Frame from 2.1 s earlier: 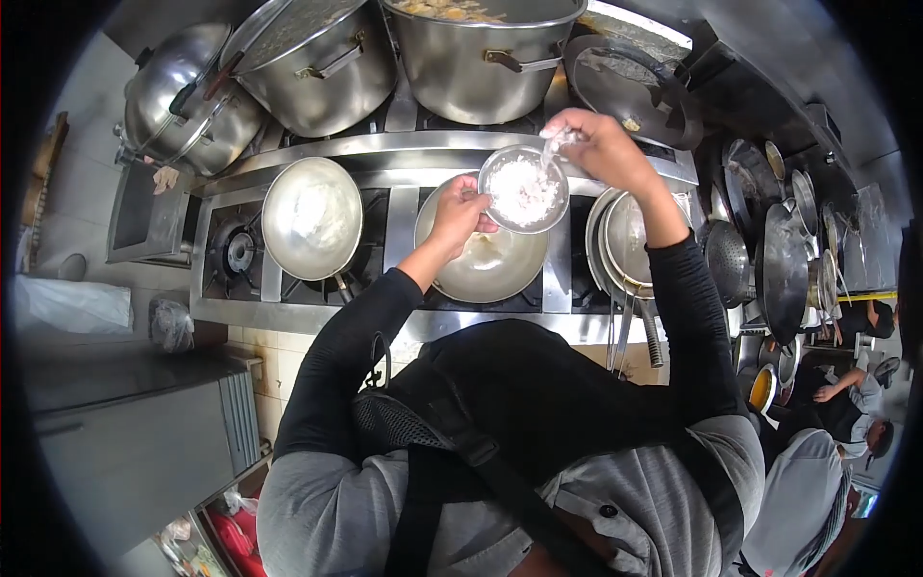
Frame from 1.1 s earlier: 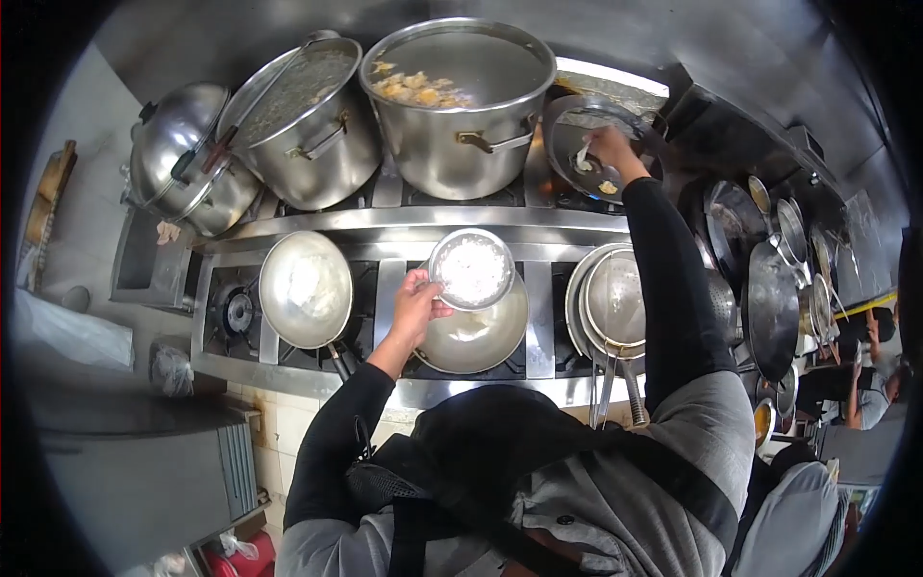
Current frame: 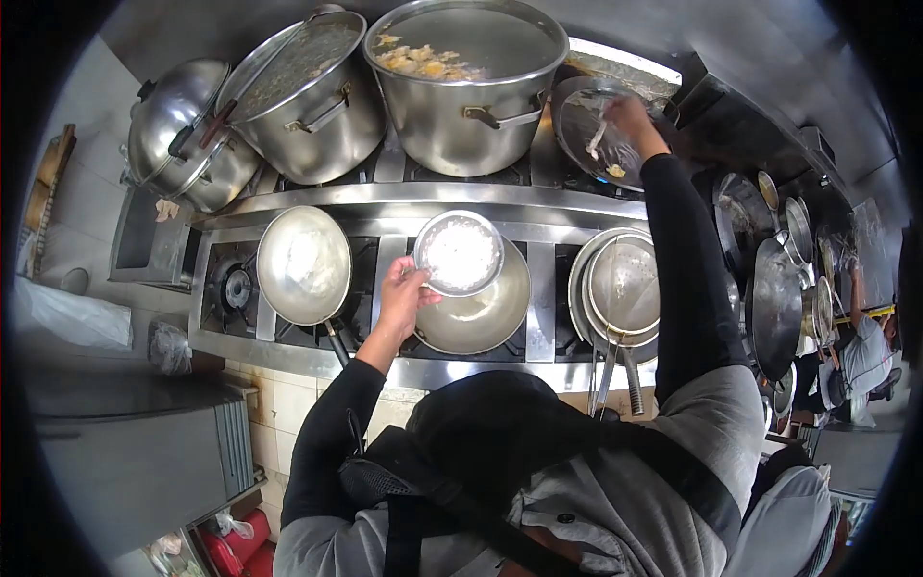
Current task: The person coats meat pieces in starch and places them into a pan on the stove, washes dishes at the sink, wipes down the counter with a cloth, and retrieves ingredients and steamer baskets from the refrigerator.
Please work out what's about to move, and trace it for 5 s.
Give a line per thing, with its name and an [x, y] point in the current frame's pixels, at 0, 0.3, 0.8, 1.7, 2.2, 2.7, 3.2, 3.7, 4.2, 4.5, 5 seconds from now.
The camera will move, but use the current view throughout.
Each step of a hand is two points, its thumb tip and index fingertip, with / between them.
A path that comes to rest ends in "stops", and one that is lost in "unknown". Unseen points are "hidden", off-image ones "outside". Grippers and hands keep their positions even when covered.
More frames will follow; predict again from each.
small steel bowl: [459, 252] [455, 238] [487, 250] [507, 239] [407, 301] [300, 425] [251, 489] [263, 574] [233, 498] [183, 423] [167, 266]
starch-coated meat piece: hidden hidden [489, 225] [610, 148] hidden hidden hidden hidden hidden hidden hidden
left hand: [426, 273]/[420, 264] [422, 261]/[416, 254] [454, 264]/[445, 255] [472, 251]/[465, 241] [377, 337]/[368, 329] unknown
right hand: [602, 110]/[603, 111] [604, 98]/[600, 90] [492, 225]/[489, 215] [628, 125]/[620, 123] [630, 102]/[627, 96] unknown

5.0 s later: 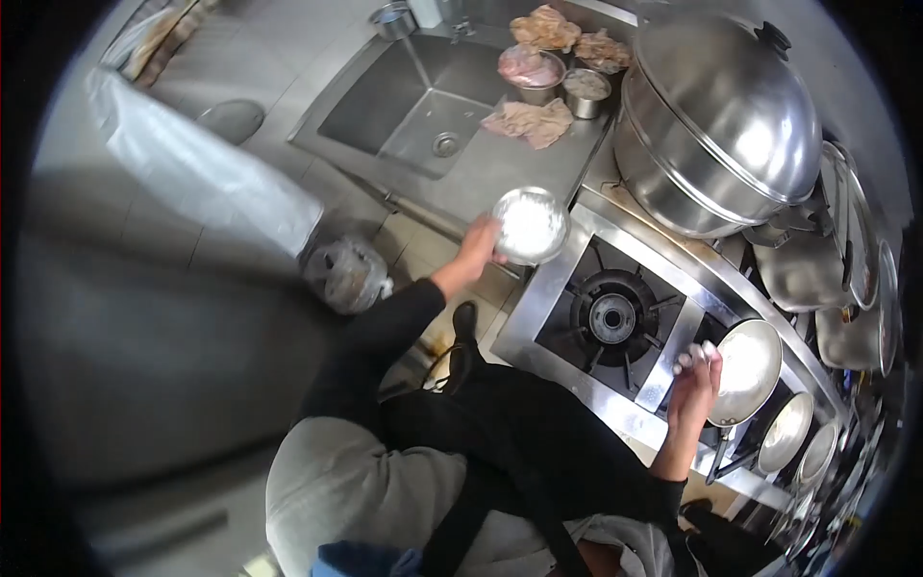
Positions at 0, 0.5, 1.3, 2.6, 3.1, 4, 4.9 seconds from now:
small steel bowl: [529, 225] [542, 147] [542, 147] [542, 147] [544, 154] [535, 242] [474, 70]
beige wiping cloth: [529, 121] [529, 121] [529, 121] [529, 121] [545, 109] [552, 126] [477, 128]
chrome swivel faucet: [459, 22] [459, 22] [456, 8] stops
left hand: [498, 227]/[501, 223] [520, 234]/[540, 217] [457, 35]/[450, 39] [461, 27]/[468, 38] [500, 112]/[514, 99] [544, 142]/[555, 125] [462, 54]/[470, 57]
right hand: [700, 357]/[707, 345] [610, 387]/[622, 385] [502, 153]/[511, 150] [442, 37]/[446, 43] [546, 165]/[553, 181] [538, 264]/[541, 259] [466, 67]/[472, 75]

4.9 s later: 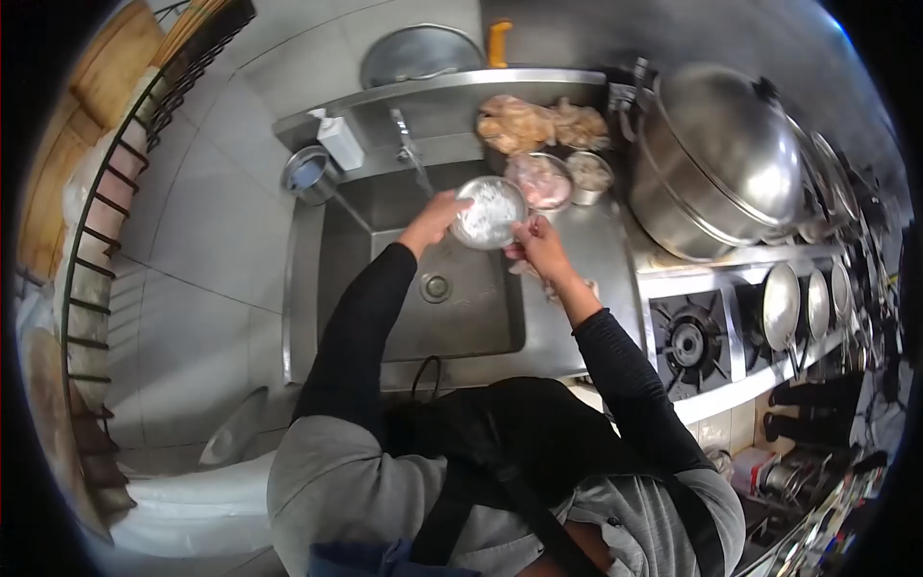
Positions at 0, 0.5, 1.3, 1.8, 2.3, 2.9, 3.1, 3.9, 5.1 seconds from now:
small steel bowl: [489, 212] [427, 180] [425, 198] [441, 212] [410, 157] [400, 173] [404, 179] [351, 177] [361, 203]
left hand: [471, 200]/[471, 196] [410, 178]/[413, 180] [415, 201]/[416, 191] [422, 217]/[424, 216] [373, 209]/[387, 213] [356, 237]/[359, 235] [370, 160]/[374, 160] [310, 220]/[323, 223] [347, 224]/[343, 219]
right hand: [518, 225]/[524, 230] [444, 183]/[441, 184] [392, 159]/[395, 166] [432, 211]/[433, 211] [423, 164]/[416, 163] [403, 161]/[409, 157] [416, 180]/[415, 176] [362, 166]/[365, 161] [364, 182]/[358, 169]

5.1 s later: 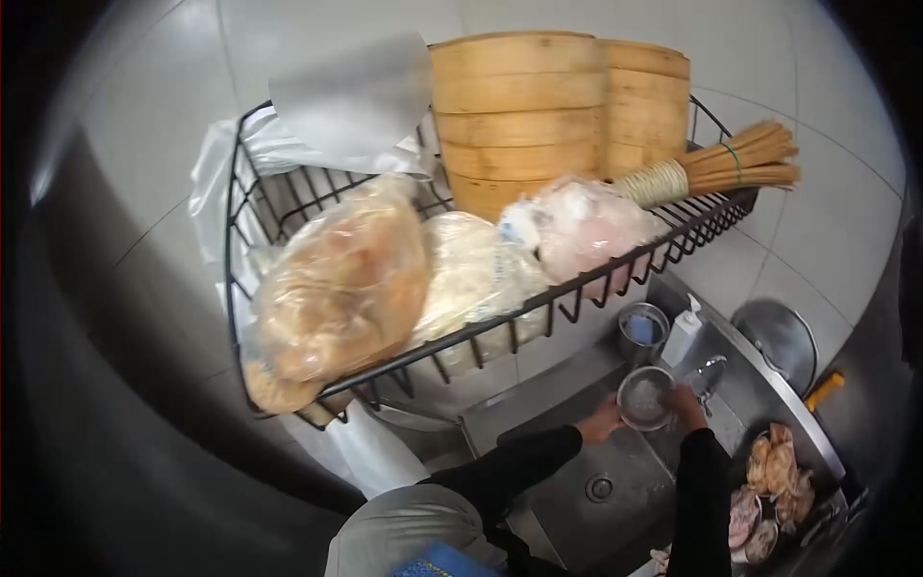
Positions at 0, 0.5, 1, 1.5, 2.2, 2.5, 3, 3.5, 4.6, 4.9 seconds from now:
small steel bowl: [648, 398] [658, 404] [661, 411] [650, 409] [664, 407] [619, 443] [585, 486] [630, 489] [658, 426] [656, 387]
beige wiping cloth: [660, 558] [660, 558] [660, 558] [660, 558] [674, 573] outside [691, 572] outside outside outside
left hand: [630, 407]/[630, 397] [650, 392]/[652, 393] [653, 401]/[657, 396] [632, 389]/[632, 401] [679, 400]/[679, 396] [618, 428]/[610, 431] [573, 479]/[574, 481] [621, 489]/[622, 491] [638, 419]/[636, 421] [579, 404]/[575, 385]
right hand: [667, 391]/[674, 377] [650, 434]/[652, 427] [678, 461]/[673, 464] [654, 425]/[662, 418] outside outside outside/[679, 576] outside [659, 435]/[655, 432] [666, 389]/[672, 381]

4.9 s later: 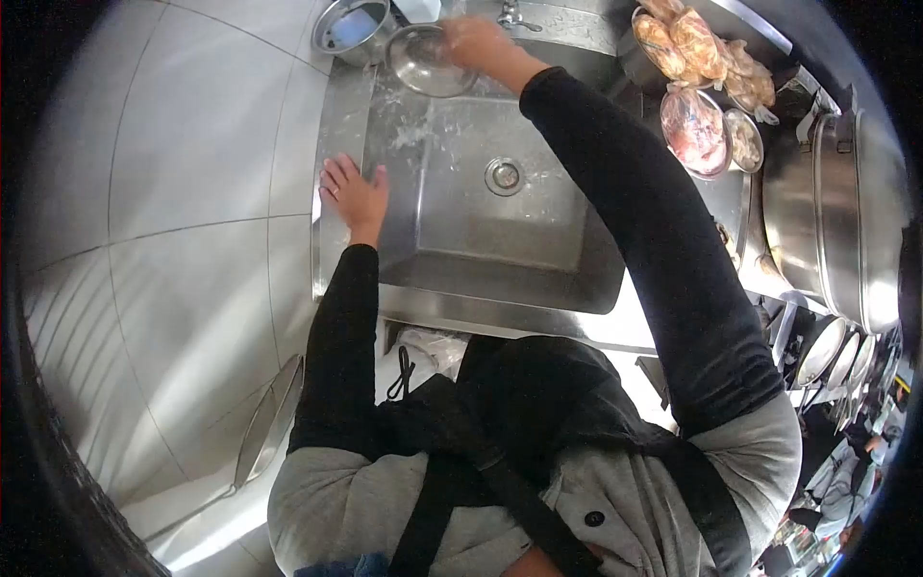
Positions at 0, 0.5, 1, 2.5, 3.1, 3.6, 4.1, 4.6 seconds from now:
small steel bowl: [430, 59] [585, 166] [594, 190] [592, 193] [590, 191] [593, 199] [556, 157] [587, 193]
round sink drain strainer: [503, 176] [503, 176] [505, 174] hidden [468, 374] [491, 188] [504, 181] [504, 181]
left hand: [375, 162]/[347, 153] [504, 115]/[501, 115] [499, 178]/[488, 174] [432, 355]/[432, 352] [464, 393]/[465, 392] [475, 194]/[477, 199] [500, 85]/[512, 92] [489, 66]/[486, 55]
right hand: [444, 50]/[443, 36] [610, 175]/[608, 153] [628, 200]/[614, 172] [613, 196]/[615, 185] [622, 198]/[620, 183] [625, 203]/[622, 187] [585, 157]/[589, 148] [451, 92]/[451, 84]

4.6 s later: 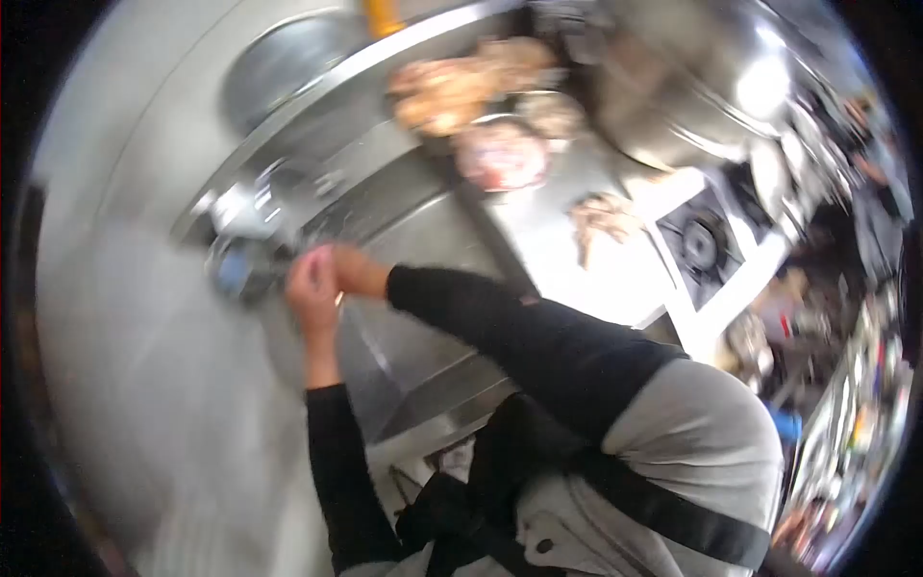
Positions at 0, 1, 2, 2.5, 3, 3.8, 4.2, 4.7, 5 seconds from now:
small steel bowl: [465, 276] [566, 304] [786, 324] [815, 433] [781, 541] outside outside hidden hidden
small plastic bag of meat: hidden hidden [796, 495] [796, 495] [796, 495] [796, 495] [796, 495] [796, 493] [824, 495]
left hand: [324, 255]/[318, 246] [548, 313]/[553, 291] [790, 314]/[790, 302] [810, 409]/[810, 401] [806, 476]/[802, 477] [780, 475]/[778, 472] [768, 474]/[766, 471] [767, 437]/[765, 434] [784, 445]/[782, 441]
right hand: [323, 280]/[318, 274] [668, 335]/[670, 328] [695, 465]/[691, 467] [806, 447]/[801, 441] [749, 541]/[747, 541] outside [772, 541]/[772, 539] [795, 495]/[798, 497] [821, 496]/[822, 490]

